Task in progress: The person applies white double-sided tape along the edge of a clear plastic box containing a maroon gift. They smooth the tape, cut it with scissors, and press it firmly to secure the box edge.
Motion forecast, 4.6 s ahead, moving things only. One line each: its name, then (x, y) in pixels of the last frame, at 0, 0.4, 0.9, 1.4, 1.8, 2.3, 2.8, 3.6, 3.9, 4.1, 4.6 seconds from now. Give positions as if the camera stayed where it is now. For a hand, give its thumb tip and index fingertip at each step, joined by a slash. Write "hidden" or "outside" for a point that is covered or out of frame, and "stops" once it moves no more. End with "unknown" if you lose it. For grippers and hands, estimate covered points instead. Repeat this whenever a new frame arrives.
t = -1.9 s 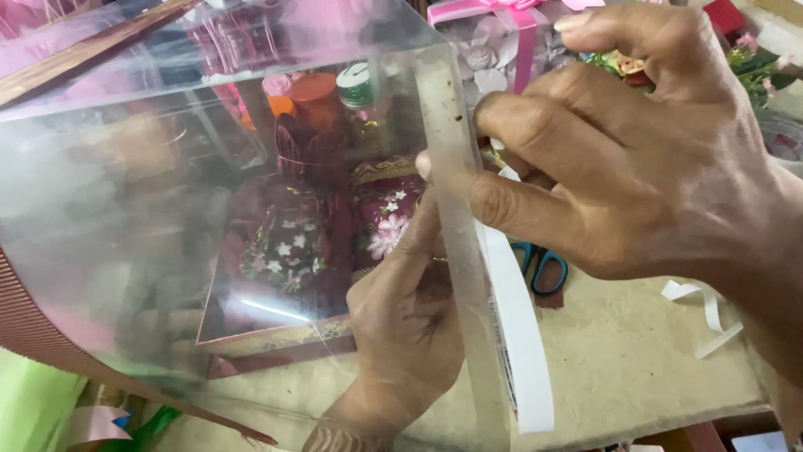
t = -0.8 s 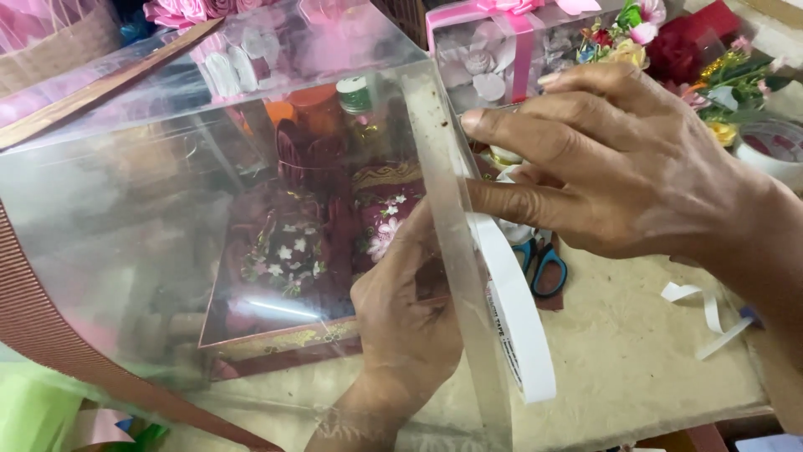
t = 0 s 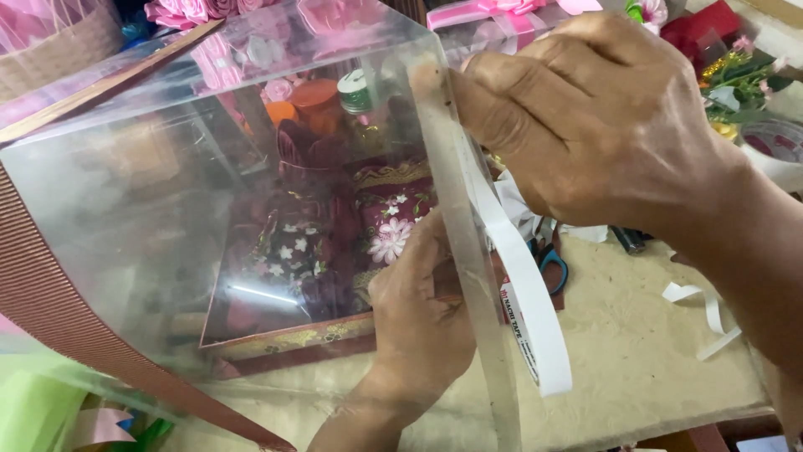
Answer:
clear plastic box cover with brown ribbon: (245, 239) (253, 236) (259, 233) (255, 219) (267, 215) (304, 223) (307, 229) (347, 211) (343, 214) (337, 215) (329, 216)
thin roll of white double-sided tape: (536, 329) (548, 327) (545, 334) (579, 349) (568, 358) (561, 358) (564, 359) (593, 347) (587, 342) (589, 346) (581, 336)
left hand: (496, 261)/(469, 210) (504, 258)/(474, 212) (497, 253)/(475, 217) (458, 244)/(467, 210) (478, 241)/(468, 237) (476, 225)/(469, 262) (483, 236)/(460, 229) (471, 190)/(479, 171) (488, 186)/(480, 155) (493, 178)/(483, 152) (493, 173)/(496, 157)
right hand: (472, 68)/(424, 58) (618, 397)/(562, 262) (542, 385)/(517, 352) (590, 388)/(567, 377) (575, 401)/(556, 375) (570, 420)/(582, 406) (575, 422)/(572, 403) (602, 385)/(606, 323) (592, 377)/(600, 331) (591, 379)/(589, 330) (587, 357)/(576, 316)

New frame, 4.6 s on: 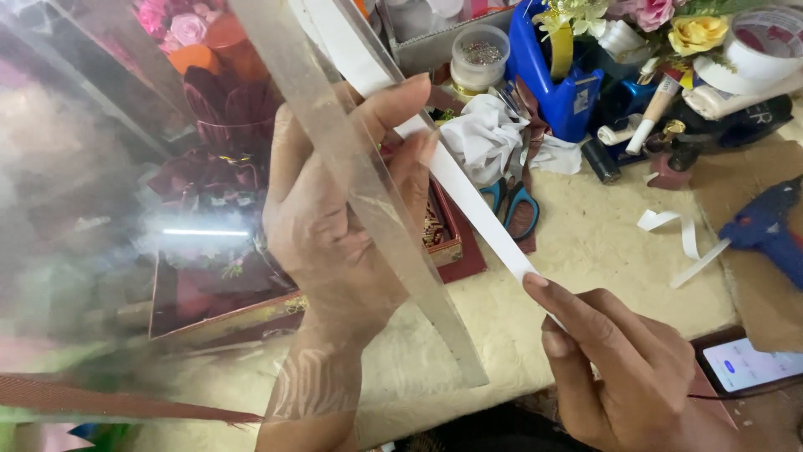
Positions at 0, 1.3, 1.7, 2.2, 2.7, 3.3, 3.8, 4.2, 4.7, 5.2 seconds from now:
clear plastic box cover with brown ribbon: (188, 207) (216, 189) (222, 190) (229, 194) (225, 189) (229, 190) (235, 185) (231, 184) (207, 196) (187, 205)
thin roll of white double-sided tape: (545, 299) (544, 271) (546, 269) (541, 264) (546, 262) (532, 255) (518, 244) (529, 264) (502, 281) (514, 300)
left hand: (418, 117)/(411, 95) (474, 162)/(464, 121) (489, 168)/(486, 142) (487, 173)/(505, 157) (491, 184)/(488, 141) (483, 172)/(475, 126) (476, 173)/(394, 151) (464, 157)/(387, 130) (442, 195)/(379, 171) (445, 204)/(381, 181)
right hand: (552, 322)/(538, 277) (563, 295)/(545, 257) (566, 289)/(549, 254) (563, 284)/(544, 250) (570, 283)/(554, 249) (559, 278)/(538, 249) (550, 259)/(524, 242) (540, 269)/(542, 238) (505, 267)/(489, 271) (517, 286)/(510, 283)

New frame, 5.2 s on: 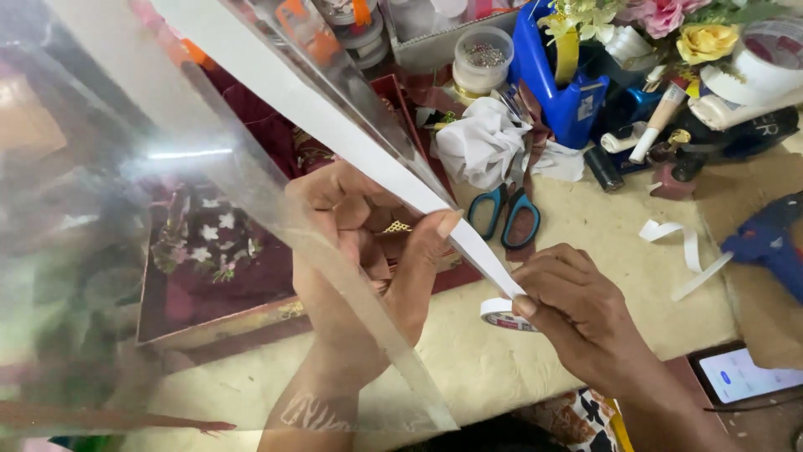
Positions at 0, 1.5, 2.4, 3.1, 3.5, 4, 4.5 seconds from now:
clear plastic box cover with brown ribbon: (169, 220) (166, 229) (162, 229) (139, 220) (152, 222) stops
thin roll of white double-sided tape: (514, 315) (491, 305) (481, 291) (468, 332) (474, 399) (497, 427) (513, 364)
left hand: (447, 220)/(380, 195) (442, 210)/(384, 195) (430, 204)/(395, 157) (432, 204)/(404, 182) (456, 213)/(423, 214) (434, 195)/(418, 214) (422, 195)/(407, 204)
right hand: (518, 301)/(511, 297) (497, 306)/(486, 303) (478, 291)/(480, 296) (479, 368)/(476, 369) (489, 439)/(486, 425) (507, 427)/(472, 423) (529, 356)/(517, 365)

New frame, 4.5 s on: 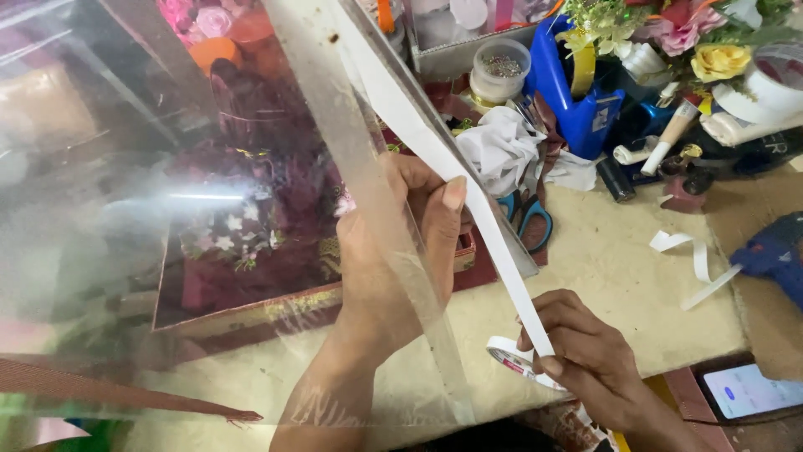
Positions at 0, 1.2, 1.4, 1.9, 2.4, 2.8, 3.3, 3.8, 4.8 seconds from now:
clear plastic box cover with brown ribbon: (201, 207) (215, 203) (215, 205) (210, 205) (203, 207) (204, 205) (202, 207) (203, 199) (215, 191)
thin roll of white double-sided tape: (526, 364) (517, 323) (519, 324) (519, 323) (519, 323) (523, 326) (522, 322) (522, 316) (531, 303)
left hand: (455, 190)/(437, 200) (448, 194)/(428, 210) (446, 192)/(426, 207) (447, 196)/(431, 205) (447, 196)/(438, 206) (474, 209)/(440, 213) (478, 204)/(480, 213) (508, 220)/(510, 225) (536, 257)/(489, 273)
right hand: (542, 356)/(528, 366) (515, 295)/(516, 310) (515, 293)/(518, 310) (516, 287)/(501, 293) (516, 298)/(502, 289) (520, 277)/(497, 273) (530, 276)/(502, 270) (534, 268)/(510, 275) (525, 272)/(527, 296)

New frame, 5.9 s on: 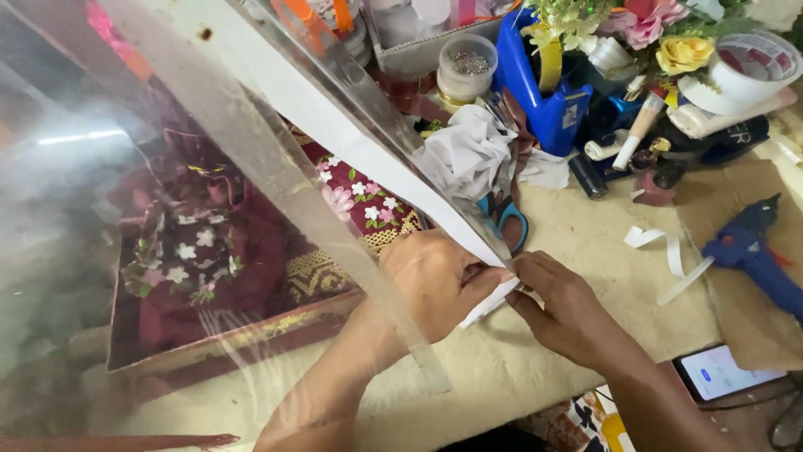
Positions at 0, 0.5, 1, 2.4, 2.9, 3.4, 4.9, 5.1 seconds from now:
clear plastic box cover with brown ribbon: (176, 213) (190, 218) (198, 207) (219, 200) (224, 194) stops
thin roll of white double-sided tape: (489, 305) (501, 299) (486, 309) (496, 294) (486, 289) stops
blue and black scissors: (504, 213) (504, 213) (511, 210) (602, 205) (637, 234) (584, 244) (562, 239) (566, 220)
left hand: (506, 270)/(459, 282) (513, 264)/(509, 246) (505, 254)/(488, 238) (492, 234)/(490, 224) (484, 222)/(490, 217) (486, 222)/(489, 216) (483, 225)/(489, 216) (487, 225)/(489, 209)
right hand: (512, 293)/(510, 290) (511, 277)/(503, 238) (523, 238)/(500, 224) (636, 240)/(642, 192) (675, 264)/(674, 236) (618, 278)/(622, 226) (601, 253)/(601, 231) (589, 234)/(613, 230)

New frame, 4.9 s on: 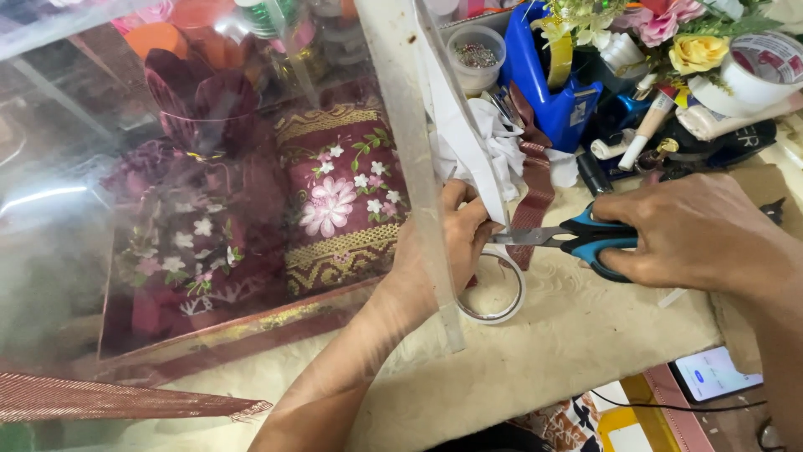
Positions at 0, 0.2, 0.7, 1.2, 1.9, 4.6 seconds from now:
clear plastic box cover with brown ribbon: (226, 188) (227, 187) (224, 185) (219, 190) (216, 194) (143, 211)
thin roll of white double-sided tape: (489, 288) (490, 286) (495, 277) (491, 278) (488, 282) (498, 165)
blue and black scissors: (571, 239) (575, 219) (559, 220) (555, 210) (551, 207) (580, 206)
left hand: (489, 222)/(496, 213) (492, 222)/(495, 206) (488, 222)/(487, 212) (491, 229)/(483, 218) (489, 231)/(483, 216) (492, 257)/(490, 251)
right hand: (607, 254)/(607, 231) (595, 234)/(618, 231) (586, 239)/(592, 210) (579, 228)/(584, 193) (563, 229)/(579, 180) (515, 248)/(498, 212)

